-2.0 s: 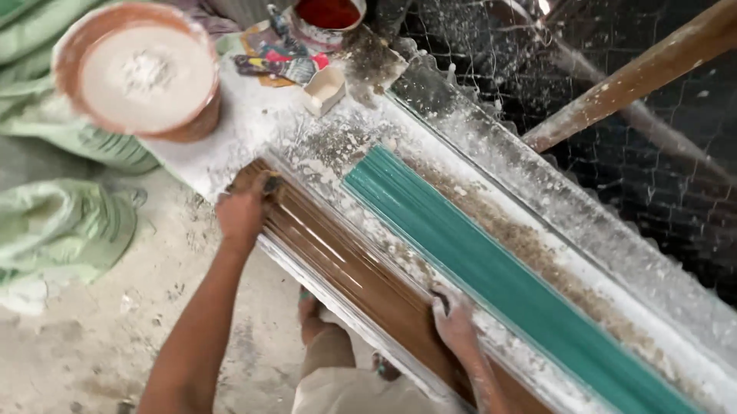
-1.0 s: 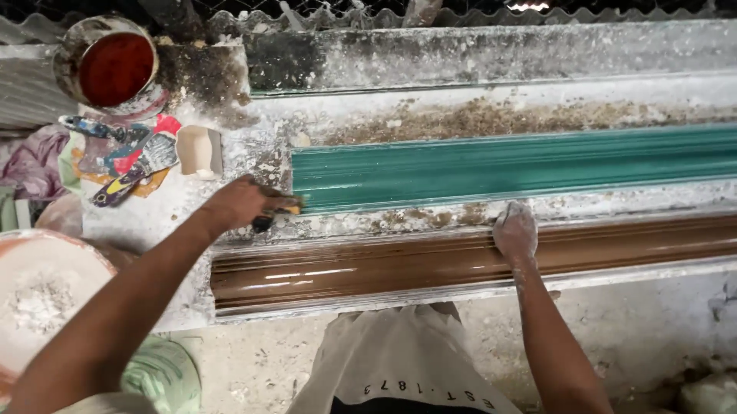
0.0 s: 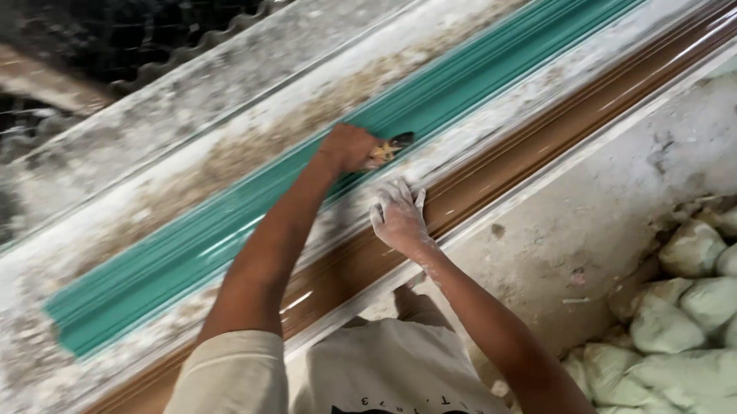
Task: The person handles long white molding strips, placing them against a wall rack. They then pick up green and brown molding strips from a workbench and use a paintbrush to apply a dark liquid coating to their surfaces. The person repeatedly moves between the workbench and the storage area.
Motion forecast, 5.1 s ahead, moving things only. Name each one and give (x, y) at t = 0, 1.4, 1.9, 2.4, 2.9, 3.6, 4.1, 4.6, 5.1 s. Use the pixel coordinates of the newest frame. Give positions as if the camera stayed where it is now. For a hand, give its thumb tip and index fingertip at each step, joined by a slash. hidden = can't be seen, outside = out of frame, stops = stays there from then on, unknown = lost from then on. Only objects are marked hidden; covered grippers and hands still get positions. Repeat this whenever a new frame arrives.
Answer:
wooden-handled paintbrush with black tip: (386, 148) outside outside outside outside (382, 97) (227, 206) (106, 274) (125, 291)
left hand: (377, 163)/(376, 152) outside outside outside outside (392, 106)/(371, 93) (236, 211)/(210, 195) (121, 285)/(93, 267) (131, 290)/(116, 269)
right hand: (373, 211)/(372, 197) outside outside outside outside (487, 124)/(476, 109) (343, 213)/(335, 199) (346, 204)/(374, 196) (366, 204)/(398, 170)

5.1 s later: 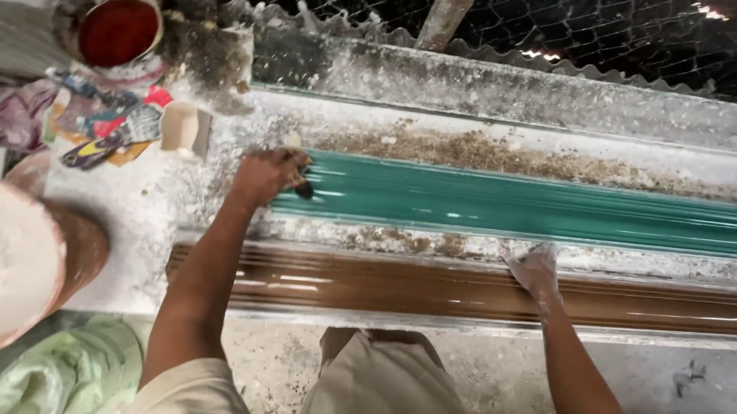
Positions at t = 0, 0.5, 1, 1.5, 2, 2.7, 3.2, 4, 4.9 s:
wooden-handled paintbrush with black tip: (296, 175) (504, 207) outside outside outside outside outside outside (353, 186)
left hand: (300, 177)/(305, 153) (473, 210)/(488, 190) (642, 218)/(656, 201) outside outside outside outside (691, 238)/(679, 233) (342, 173)/(332, 170)
right hand: (498, 251)/(536, 245) (497, 264)/(522, 261) (672, 301)/(692, 288) outside outside outside outside outside/(735, 261) (450, 208)/(442, 200)

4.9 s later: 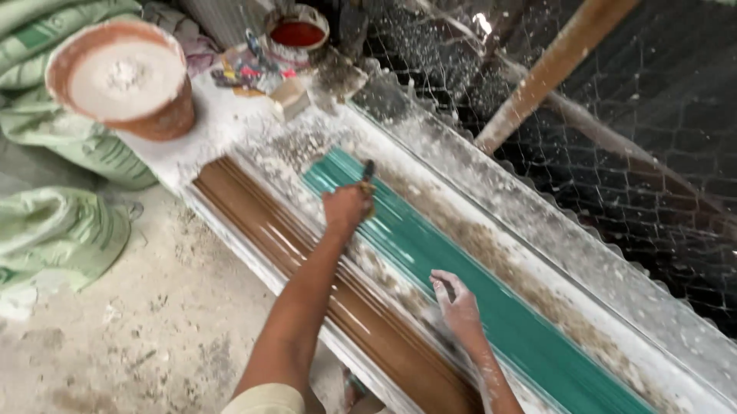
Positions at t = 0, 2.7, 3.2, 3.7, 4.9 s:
wooden-handled paintbrush with black tip: (366, 187) (295, 18) stops
right hand: (437, 282)/(435, 274) (301, 242)/(307, 235) (170, 67)/(184, 71) (170, 75)/(186, 86) (272, 169)/(275, 171)

